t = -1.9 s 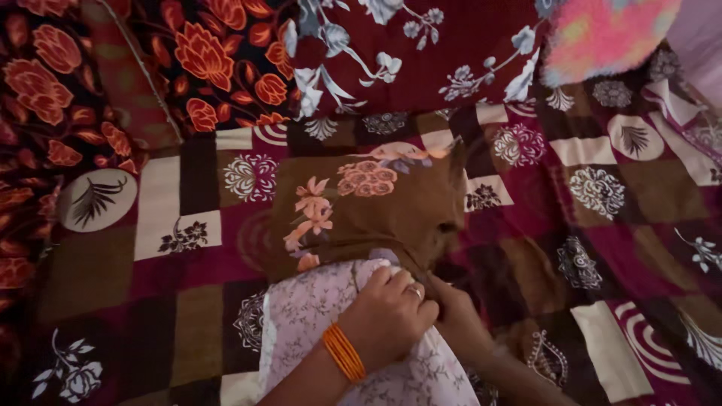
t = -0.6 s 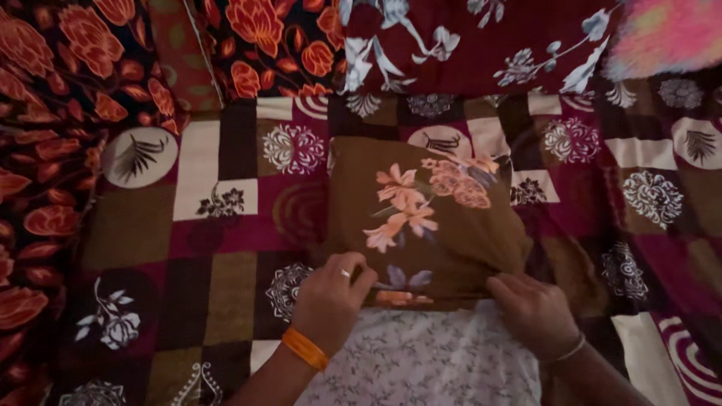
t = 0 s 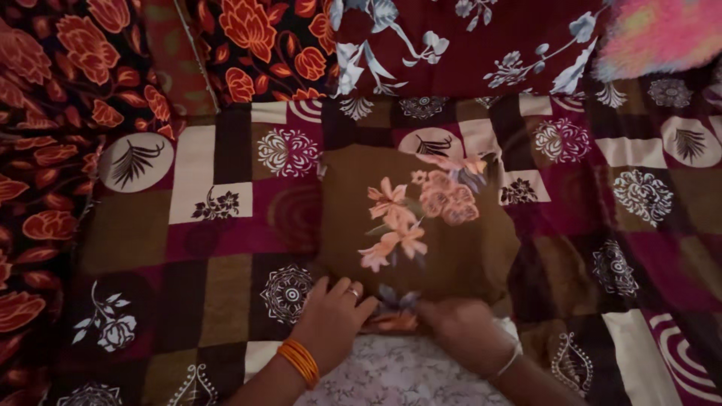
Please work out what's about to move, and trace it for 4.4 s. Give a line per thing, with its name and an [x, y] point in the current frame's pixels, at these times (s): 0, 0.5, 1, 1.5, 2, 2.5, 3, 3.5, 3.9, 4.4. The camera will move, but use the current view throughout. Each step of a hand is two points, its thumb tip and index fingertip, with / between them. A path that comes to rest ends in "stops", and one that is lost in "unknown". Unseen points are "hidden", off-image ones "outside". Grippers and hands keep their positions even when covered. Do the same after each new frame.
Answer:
brown floral pillowcase: [415, 235] [427, 227] [417, 234] [420, 233] [422, 235] [431, 219] [434, 224] [424, 224] [431, 230] [431, 234]
white pillow with small leaf print: [406, 370] [406, 370] [406, 370] [406, 370] [406, 370] [406, 370] [406, 370] [376, 355] [419, 354] [419, 354]
left hand: [357, 321]/[367, 301] [414, 233]/[411, 223] [417, 272]/[412, 255] [407, 250]/[402, 241] [424, 222]/[421, 224] [422, 295]/[422, 279] [447, 305]/[447, 291] [423, 339]/[419, 334] [334, 191]/[351, 213] [297, 118]/[303, 127]
right hand: [433, 330]/[423, 313] [402, 321]/[415, 302] [452, 238]/[460, 222] [468, 234]/[469, 234] [490, 228]/[484, 221] [451, 287]/[447, 255] [347, 244]/[376, 228] [370, 227]/[367, 219] [378, 296]/[373, 279] [370, 293]/[377, 289]

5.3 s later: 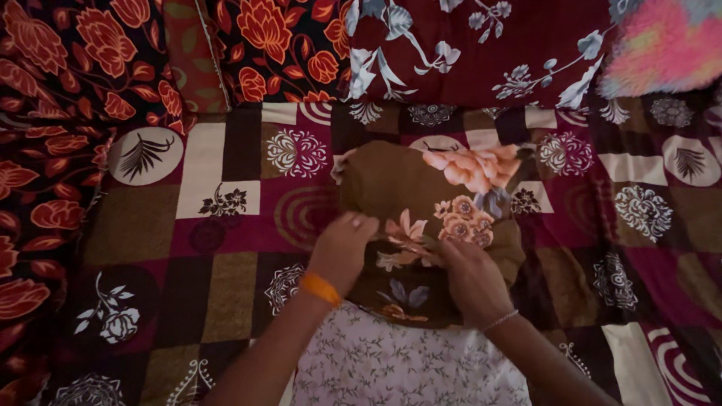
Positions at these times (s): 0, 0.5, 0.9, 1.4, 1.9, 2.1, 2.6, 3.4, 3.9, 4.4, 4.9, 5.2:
brown floral pillowcase: [426, 231] [436, 237] [431, 227] [418, 233] [424, 223] [433, 215] [428, 219] [428, 224] [427, 186] [435, 173] [455, 186] [428, 199]
white pillow with small leaf print: [408, 361] [408, 361] [408, 361] [408, 361] [408, 361] [408, 361] [408, 361] [421, 353] [414, 326] [428, 310] [434, 340] [421, 328]
left hand: [366, 232]/[366, 232] [396, 266]/[386, 261] [454, 254]/[450, 227] [492, 332]/[499, 282] [469, 298]/[475, 290] [387, 234]/[401, 218] [402, 283]/[414, 268] [341, 280]/[338, 257] [330, 235]/[317, 208] [388, 261]/[365, 225] [407, 268]/[388, 249] [354, 260]/[326, 249]
right hand: [449, 263]/[439, 246] [421, 305]/[416, 292] [483, 281]/[463, 258] [503, 318]/[501, 266] [481, 300]/[481, 275] [492, 301]/[495, 282] [481, 259]/[476, 239] [502, 302]/[488, 298] [517, 274]/[512, 250] [491, 213]/[482, 187] [428, 274]/[416, 256] [530, 276]/[531, 260]

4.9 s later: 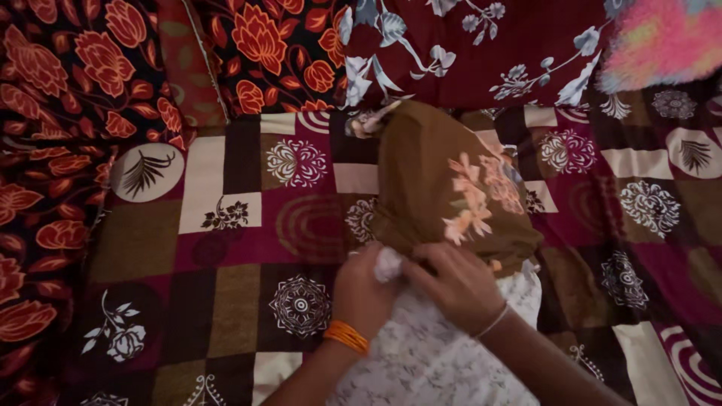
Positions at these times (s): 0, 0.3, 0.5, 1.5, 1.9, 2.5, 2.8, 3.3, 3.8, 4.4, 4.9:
brown floral pillowcase: [449, 189] [424, 203] [434, 200] [423, 196] [436, 196] [427, 225] [418, 219] [440, 215] [441, 212] [435, 219] [431, 215]
white pillow with small leaf print: [434, 344] [422, 332] [433, 335] [412, 332] [429, 339] [415, 363] [404, 361] [408, 357] [415, 349] [410, 365] [423, 359]
left hand: [404, 273]/[385, 255] [352, 267]/[324, 257] [365, 260]/[368, 254] [517, 327]/[480, 313] [470, 280]/[477, 255] [344, 281]/[354, 265] [323, 270]/[310, 249] [362, 253]/[360, 234] [391, 302]/[362, 252] [370, 290]/[358, 271] [439, 307]/[452, 303]
right hand: [426, 278]/[413, 261] [529, 276]/[530, 260] [525, 280]/[528, 265] [477, 276]/[466, 276] [488, 291]/[494, 251] [485, 319]/[482, 305] [469, 318]/[462, 297] [384, 279]/[396, 254] [392, 239]/[386, 220] [422, 311]/[407, 293] [522, 298]/[525, 279]

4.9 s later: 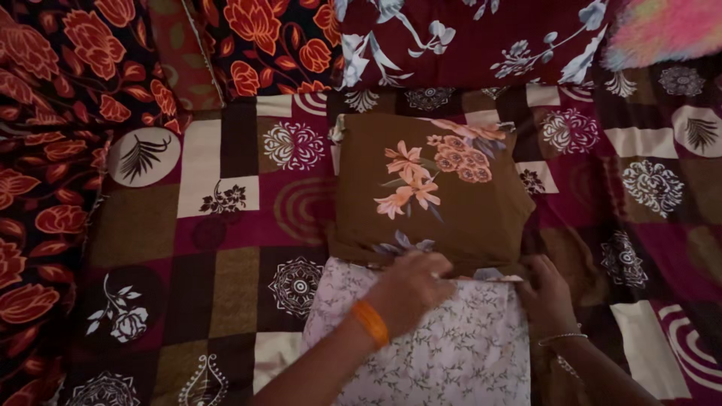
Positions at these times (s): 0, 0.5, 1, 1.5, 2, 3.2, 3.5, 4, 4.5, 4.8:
brown floral pillowcase: [429, 197] [420, 200] [419, 180] [419, 195] [418, 197] [419, 176] [419, 174] [418, 179] [419, 178] [413, 190]
white pillow with small leaf print: [423, 338] [423, 338] [419, 337] [409, 341] [415, 343] [405, 319] [405, 323] [404, 326] stops
left hand: [437, 289]/[449, 285] [488, 289]/[490, 282] [461, 292]/[476, 244] [368, 226]/[362, 228] [320, 267]/[313, 240] [333, 267]/[323, 263] [348, 243]/[344, 206] [343, 277]/[342, 269] [343, 239]/[345, 205] [320, 252]/[318, 220]
right hand: [519, 279]/[522, 260] [501, 307]/[508, 281] [476, 245]/[491, 246] [489, 295]/[497, 276] [492, 274]/[495, 251] [491, 259]/[490, 244] [498, 258]/[483, 232] [457, 276]/[454, 259] [481, 266]/[476, 256] [488, 272]/[494, 244]

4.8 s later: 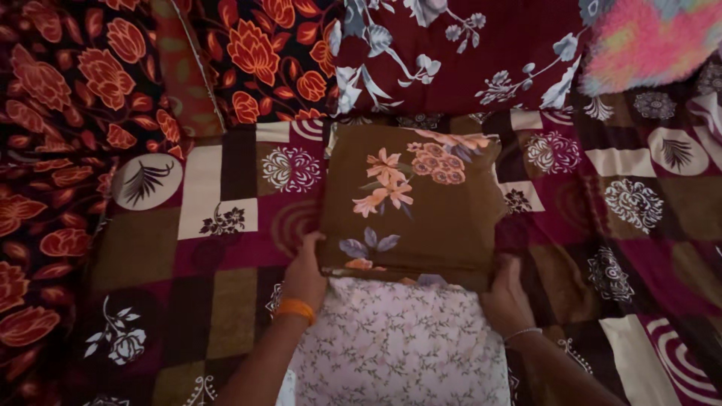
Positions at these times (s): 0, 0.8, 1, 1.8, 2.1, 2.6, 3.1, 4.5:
brown floral pillowcase: [411, 205] [403, 187] [397, 193] [394, 190] [409, 192] [410, 200] [405, 211] [415, 213]
white pillow with small leaf print: [400, 344] [397, 335] [387, 331] [397, 336] [413, 338] [410, 351] [410, 351] [416, 351]
left hand: [321, 266]/[319, 236] [347, 272]/[344, 224] [471, 347]/[483, 342] [465, 311]/[456, 291] [460, 279]/[467, 267] [373, 246]/[382, 229] [355, 287]/[361, 276] [324, 284]/[318, 264]
right hand: [487, 286]/[492, 258] [454, 277]/[464, 252] [462, 272]/[464, 253] [452, 273]/[458, 251] [477, 274]/[484, 255] [496, 305]/[477, 287] [469, 313]/[458, 285] [499, 292]/[505, 272]

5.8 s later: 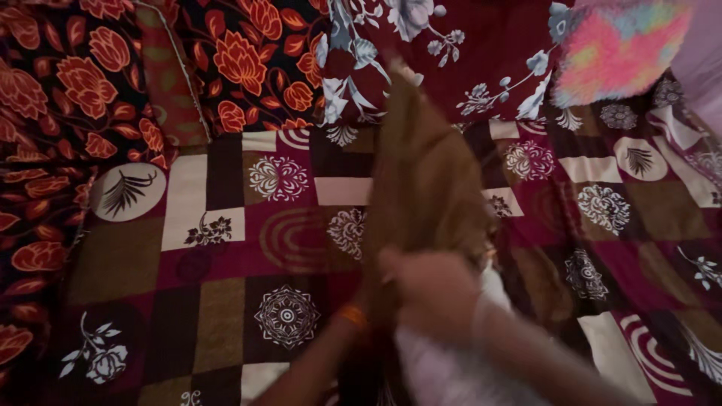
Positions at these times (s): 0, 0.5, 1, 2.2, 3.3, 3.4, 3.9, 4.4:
brown floral pillowcase: [426, 197] [369, 225] [368, 224] [381, 256] [393, 274] [395, 273] [392, 272] [389, 268]
white pillow with small leaf print: [457, 350] [398, 344] [420, 354] stops
left hand: [408, 301]/[404, 282] [319, 259]/[290, 248] [363, 273]/[372, 243] [330, 330]/[338, 321] [366, 273]/[353, 250] [364, 272]/[351, 252] [335, 250]/[318, 241] [293, 266]/[286, 269]
right hand: [405, 301]/[390, 274] [398, 257]/[399, 232] [436, 257]/[439, 252] [489, 357]/[472, 340] [508, 312]/[506, 303] [509, 347]/[506, 341] [466, 267]/[469, 261] [375, 328]/[371, 320]

